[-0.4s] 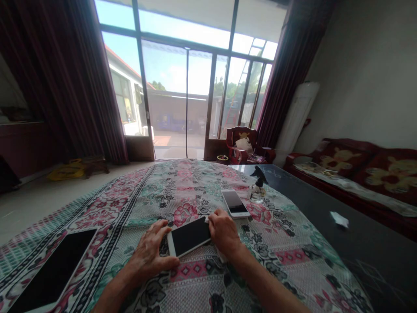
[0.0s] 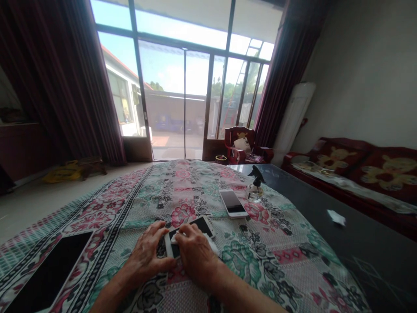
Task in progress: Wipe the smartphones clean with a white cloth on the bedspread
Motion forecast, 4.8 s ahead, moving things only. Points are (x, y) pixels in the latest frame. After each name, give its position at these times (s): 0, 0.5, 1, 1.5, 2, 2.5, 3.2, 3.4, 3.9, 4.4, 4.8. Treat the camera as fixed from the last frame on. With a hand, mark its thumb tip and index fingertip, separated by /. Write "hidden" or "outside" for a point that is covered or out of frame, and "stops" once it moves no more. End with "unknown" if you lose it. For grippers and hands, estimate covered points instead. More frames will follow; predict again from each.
white smartphone: (197, 228) (187, 238) (188, 237) (189, 237) (188, 237) (189, 237) (185, 239) (199, 230) (187, 237) (200, 230) (201, 229)
small white cloth: (212, 246) (227, 236) (233, 232) (221, 255) (204, 228) (217, 257) (202, 255) (206, 246) (206, 256) (205, 245) (206, 242)
right hand: (179, 244)/(175, 243) (200, 227)/(196, 226) (206, 218)/(202, 223) (205, 226)/(204, 231) (208, 228)/(206, 234) (205, 225)/(202, 230) (190, 222)/(190, 227) (174, 232)/(174, 234) (197, 220)/(195, 221) (169, 233)/(171, 238) (169, 237)/(167, 239)

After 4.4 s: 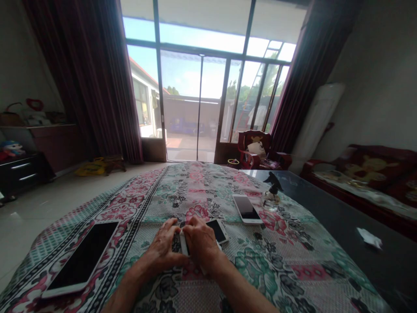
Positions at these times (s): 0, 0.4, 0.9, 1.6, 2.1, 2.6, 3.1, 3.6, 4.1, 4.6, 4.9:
white smartphone: (214, 232) (214, 231) (213, 233) (208, 231) (206, 231) (206, 230) (213, 229) (216, 232) (200, 237) stops
small white cloth: (218, 248) (219, 245) (219, 246) (224, 251) (226, 252) (231, 251) (224, 248) (202, 263) (217, 253) (228, 248) (230, 247)
left hand: (182, 259)/(182, 234) (179, 259)/(183, 234) (175, 256)/(182, 233) (174, 256)/(181, 233) (174, 257)/(180, 233) (180, 258)/(181, 234) (181, 259)/(182, 232) (182, 259)/(182, 233) (182, 258)/(182, 234) (181, 258)/(182, 233) (179, 255)/(181, 229)
right hand: (185, 232)/(186, 236) (185, 235)/(182, 237) (185, 236)/(177, 235) (192, 248)/(185, 251) (194, 252)/(185, 254) (193, 251)/(191, 256) (187, 236)/(187, 241) (188, 228)/(188, 228) (207, 221)/(205, 224) (218, 218)/(216, 220) (219, 217)/(217, 219)

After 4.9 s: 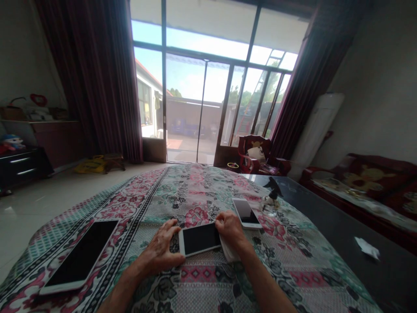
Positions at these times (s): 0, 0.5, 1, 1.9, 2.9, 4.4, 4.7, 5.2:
white smartphone: (201, 238) (200, 235) (198, 236) (198, 236) (190, 237) (211, 234) (209, 234) (202, 232)
small white cloth: (228, 250) (227, 250) (222, 256) (216, 257) (228, 249) (214, 247) (215, 257) (220, 264)
right hand: (219, 220)/(216, 222) (217, 220)/(213, 223) (208, 226)/(208, 232) (206, 222)/(204, 228) (198, 232)/(194, 234) (182, 231)/(178, 232) (182, 241)/(178, 243) (189, 245)/(186, 246)

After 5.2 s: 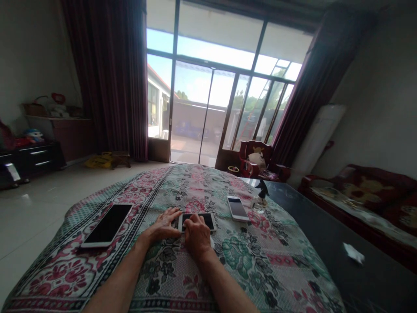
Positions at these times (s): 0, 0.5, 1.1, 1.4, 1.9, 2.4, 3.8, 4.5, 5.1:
small white cloth: (212, 243) (211, 218) (187, 248) (199, 240) (212, 238) (209, 239) (211, 237) (187, 218) (197, 216)
right hand: (188, 227)/(185, 228) (213, 218)/(209, 218) (188, 217)/(185, 218) (200, 213)/(197, 216) (213, 212)/(211, 214) (208, 215)/(204, 218) (213, 214)/(209, 214) (190, 221)/(185, 219) (201, 218)/(197, 218)

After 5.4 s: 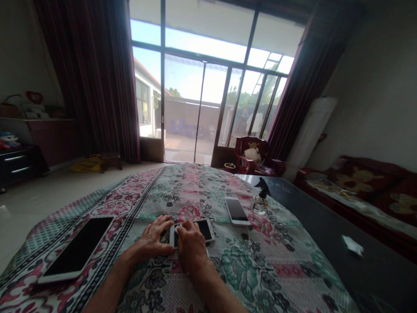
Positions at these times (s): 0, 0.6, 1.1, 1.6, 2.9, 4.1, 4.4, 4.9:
white smartphone: (199, 230) (190, 233) (200, 230) (187, 233) (191, 231) stops
small white cloth: (178, 230) (207, 248) (179, 229) (197, 264) (186, 234) (175, 248) (213, 268) (216, 252)
right hand: (182, 234)/(177, 234) (209, 221)/(205, 222) (182, 234)/(178, 235) (197, 231)/(193, 233) (190, 244)/(184, 239) (181, 252)/(177, 251) (211, 235)/(206, 239) (216, 225)/(210, 222)

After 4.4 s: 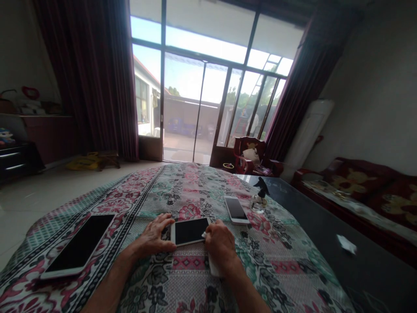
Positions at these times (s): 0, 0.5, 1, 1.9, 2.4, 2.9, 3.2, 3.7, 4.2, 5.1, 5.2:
small white cloth: (214, 264) (217, 250) (206, 230) (183, 242) (192, 242) (184, 245) (194, 243) (233, 241) (242, 241) (215, 235) (207, 234)
right hand: (211, 233)/(206, 236) (217, 223)/(210, 220) (213, 234)/(205, 233) (186, 248)/(182, 249) (200, 243)/(194, 243) (190, 246)/(185, 248) (201, 243)/(196, 242) (207, 243)/(201, 240) (217, 241)/(211, 239) (220, 234)/(214, 234) (214, 235)/(208, 234)

